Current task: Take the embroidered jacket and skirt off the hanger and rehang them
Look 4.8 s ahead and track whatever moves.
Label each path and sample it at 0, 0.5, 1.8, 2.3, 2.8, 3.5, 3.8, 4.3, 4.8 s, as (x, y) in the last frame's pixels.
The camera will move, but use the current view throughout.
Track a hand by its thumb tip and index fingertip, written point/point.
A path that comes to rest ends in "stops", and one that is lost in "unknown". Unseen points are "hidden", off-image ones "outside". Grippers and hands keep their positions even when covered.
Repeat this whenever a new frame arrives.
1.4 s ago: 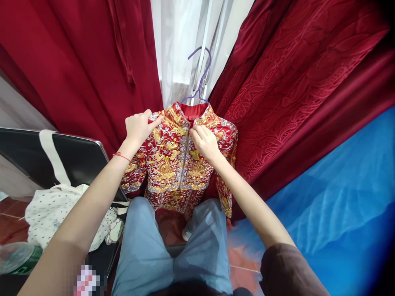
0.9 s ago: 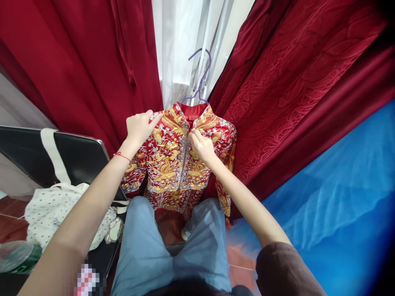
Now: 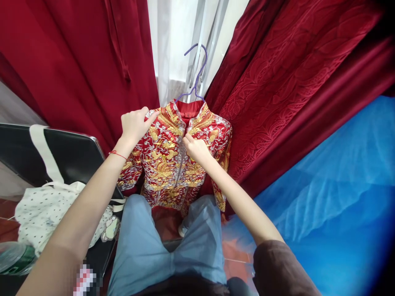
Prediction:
red and gold embroidered jacket: (178, 150) (178, 149) (180, 146) (172, 150) (172, 152) (189, 154) (197, 157) (202, 162) (215, 166)
red embroidered skirt: (172, 198) (172, 198) (172, 198) (172, 198) (172, 198) (172, 198) (172, 198) (172, 198) (171, 169)
left hand: (157, 112)/(147, 119) (156, 111)/(148, 118) (156, 114)/(149, 118) (157, 115)/(149, 122) (182, 126)/(164, 106) (144, 103)/(122, 99) (135, 92)/(131, 96) (168, 114)/(160, 109) (160, 108)/(154, 110)
right hand: (188, 142)/(184, 142) (184, 159)/(182, 160) (185, 148)/(188, 141) (207, 127)/(212, 107) (208, 119)/(207, 118) (210, 121)/(208, 123) (211, 122)/(215, 124) (201, 117)/(205, 120) (245, 122)/(242, 123)

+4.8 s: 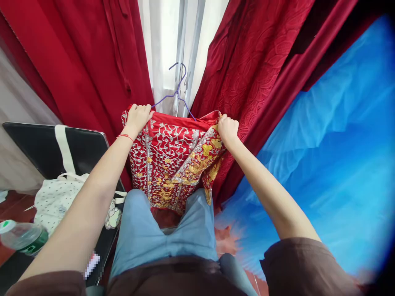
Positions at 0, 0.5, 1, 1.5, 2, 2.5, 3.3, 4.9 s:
red and gold embroidered jacket: (202, 156) (210, 192) (198, 207) (178, 225) (181, 225) (187, 203) (174, 195) (175, 173)
red embroidered skirt: (167, 163) (168, 153) stops
left hand: (155, 110)/(151, 112) (200, 175)/(199, 161) (187, 190)/(185, 194) (175, 205)/(171, 209) (188, 195)/(183, 200) (199, 167)/(198, 173) (185, 177)/(185, 181) (152, 143)/(166, 146)
right hand: (222, 118)/(221, 120) (218, 159)/(216, 167) (197, 179)/(193, 173) (194, 180)/(189, 172) (200, 173)/(195, 173) (203, 146)/(203, 147) (186, 155)/(176, 161) (208, 112)/(203, 131)

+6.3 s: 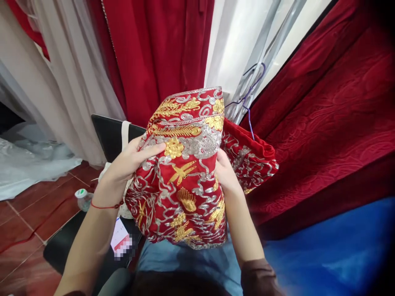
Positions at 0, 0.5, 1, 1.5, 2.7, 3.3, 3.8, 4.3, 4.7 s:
red and gold embroidered jacket: (182, 174) (129, 129) (131, 153) (127, 155) (121, 152) stops
red embroidered skirt: (247, 158) (247, 158) (247, 158) (247, 158) (230, 166) (233, 173) (235, 173) (238, 168) (232, 163)
left hand: (167, 143)/(168, 137) (156, 54)/(132, 38) (151, 122)/(147, 128) (151, 122)/(148, 126) (199, 126)/(198, 113) (201, 127)/(199, 131) (205, 146)/(202, 137) (193, 125)/(189, 131) (195, 127)/(191, 130)
right hand: (206, 147)/(196, 143) (149, 127)/(149, 124) (148, 135)/(158, 119) (150, 136)/(159, 132) (230, 136)/(237, 131) (210, 141)/(215, 148) (211, 145)/(218, 154) (254, 133)/(248, 143) (279, 136)/(266, 145)

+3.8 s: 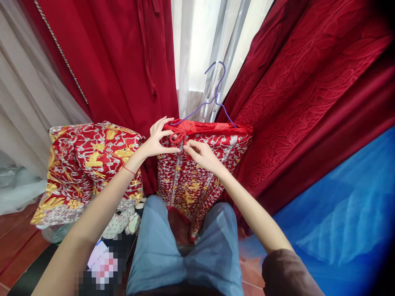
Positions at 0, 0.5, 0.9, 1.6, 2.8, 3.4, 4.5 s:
red embroidered skirt: (196, 174) (197, 170) (195, 166) (194, 168) (194, 167) (193, 153) (188, 155)
left hand: (179, 148)/(176, 139) (164, 128)/(161, 135) (167, 130)/(164, 133) (175, 140)/(177, 124) (177, 122)/(183, 110) (180, 117)/(171, 122) (178, 124)/(175, 122)
right hand: (182, 146)/(190, 154) (221, 129)/(219, 139) (243, 130)/(235, 140) (183, 138)/(178, 129) (191, 140)/(188, 135) (181, 126)/(180, 129) (180, 134)/(180, 140)

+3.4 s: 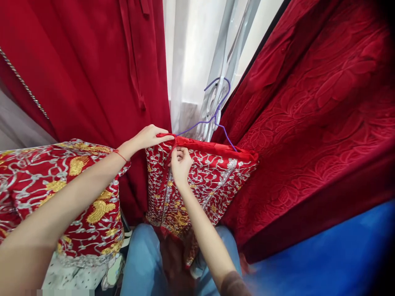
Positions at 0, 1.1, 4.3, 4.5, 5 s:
left hand: (173, 137)/(162, 142) (171, 145)/(167, 143) (167, 137)/(160, 139) (165, 135)/(157, 138) unknown
right hand: (175, 147)/(173, 150) (173, 157)/(173, 164) (182, 195)/(205, 177) (200, 191)/(196, 168) (227, 160)/(226, 158)

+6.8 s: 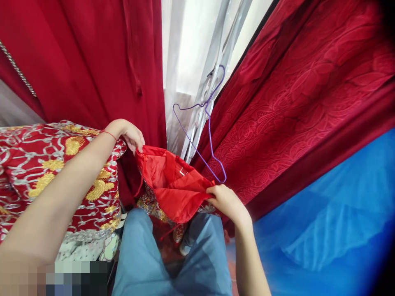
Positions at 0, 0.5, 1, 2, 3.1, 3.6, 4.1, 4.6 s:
red embroidered skirt: (176, 187) (181, 201) (184, 218) (219, 259) (198, 188) (153, 145) outside (40, 188)
left hand: (142, 152)/(143, 149) (167, 179)/(164, 177) (182, 188)/(175, 182) (222, 144)/(224, 149) (203, 182)/(192, 170) unknown
right hand: (210, 196)/(207, 200) (209, 163)/(208, 173) (208, 174)/(212, 186) (253, 248)/(239, 189) (213, 132)/(213, 136) (135, 57)/(126, 67) (12, 169)/outside (66, 179)/(46, 163)

